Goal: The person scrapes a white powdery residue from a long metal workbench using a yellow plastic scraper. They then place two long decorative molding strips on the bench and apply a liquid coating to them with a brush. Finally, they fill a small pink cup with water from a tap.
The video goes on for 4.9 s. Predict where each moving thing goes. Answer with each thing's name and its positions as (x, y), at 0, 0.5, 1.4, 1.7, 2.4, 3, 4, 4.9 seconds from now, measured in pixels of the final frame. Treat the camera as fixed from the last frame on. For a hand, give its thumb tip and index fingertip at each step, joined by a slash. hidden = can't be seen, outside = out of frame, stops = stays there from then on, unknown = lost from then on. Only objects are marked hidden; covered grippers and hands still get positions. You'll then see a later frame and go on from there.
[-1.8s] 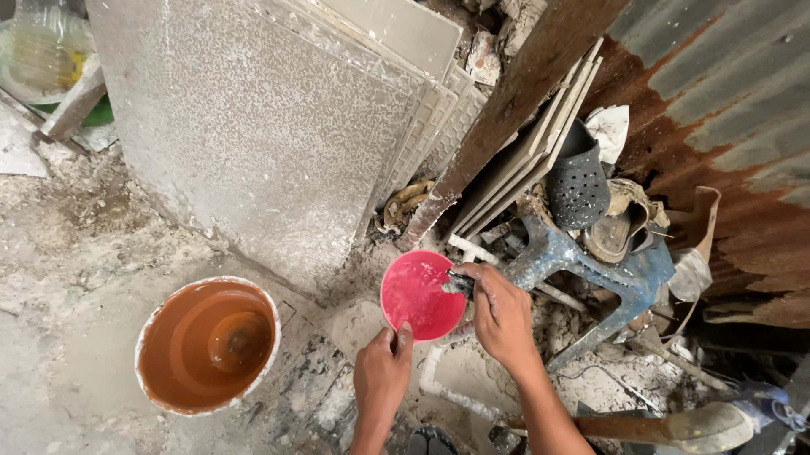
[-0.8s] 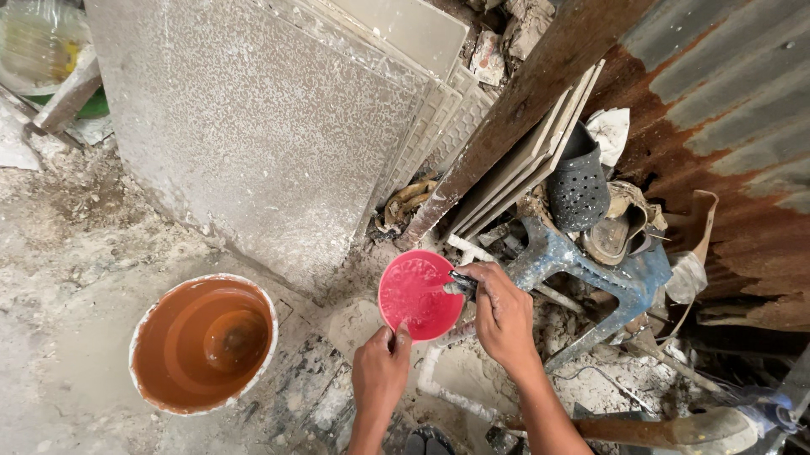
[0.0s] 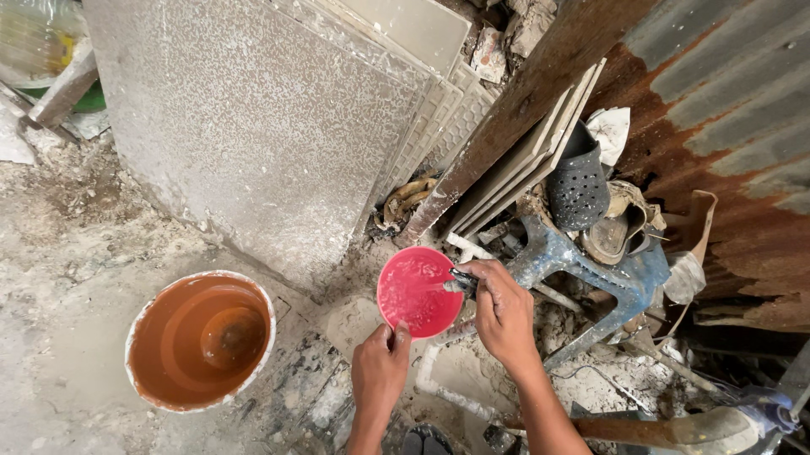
pink plastic cup: (419, 292) (418, 293) (417, 294) (419, 294) (417, 293) (417, 293) (421, 293) (314, 303)
metal tap with dark handle: (463, 279) (464, 280) (462, 281) (463, 282) (466, 283) (466, 286) (472, 296) (475, 273)
left hand: (402, 327)/(399, 344) (401, 327)/(400, 346) (401, 328)/(399, 345) (401, 331)/(402, 348) (402, 328)/(399, 348) (401, 328)/(400, 347) (407, 329)/(403, 347) (306, 344)/(310, 364)
right hand: (488, 287)/(465, 266) (487, 288)/(464, 268) (490, 291)/(465, 269) (491, 291)/(466, 270) (491, 289)/(467, 269) (491, 291)/(466, 272) (494, 294)/(467, 277) (404, 356)/(402, 365)

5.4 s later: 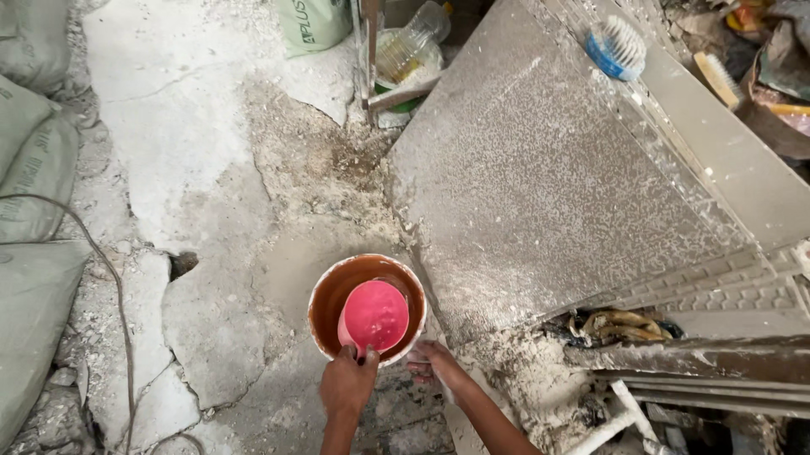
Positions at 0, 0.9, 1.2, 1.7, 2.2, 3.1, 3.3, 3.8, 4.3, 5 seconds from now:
pink plastic cup: (375, 316) (338, 309) (341, 285) (566, 425) (588, 438) (608, 433) (615, 441) (613, 433) (613, 432) (606, 431)
metal tap with dark handle: (629, 427) (629, 427) (629, 427) (629, 427) outside outside outside (623, 453) stops
left hand: (371, 349)/(357, 358) (350, 355)/(341, 350) (363, 332)/(352, 329) (531, 443)/(506, 434) outside/(529, 454) (568, 445)/(545, 453) outside outside outside (568, 454)/outside
right hand: (415, 337)/(410, 342) (427, 349)/(427, 345) (509, 377)/(498, 356) outside outside/(680, 444) outside outside outside outside outside

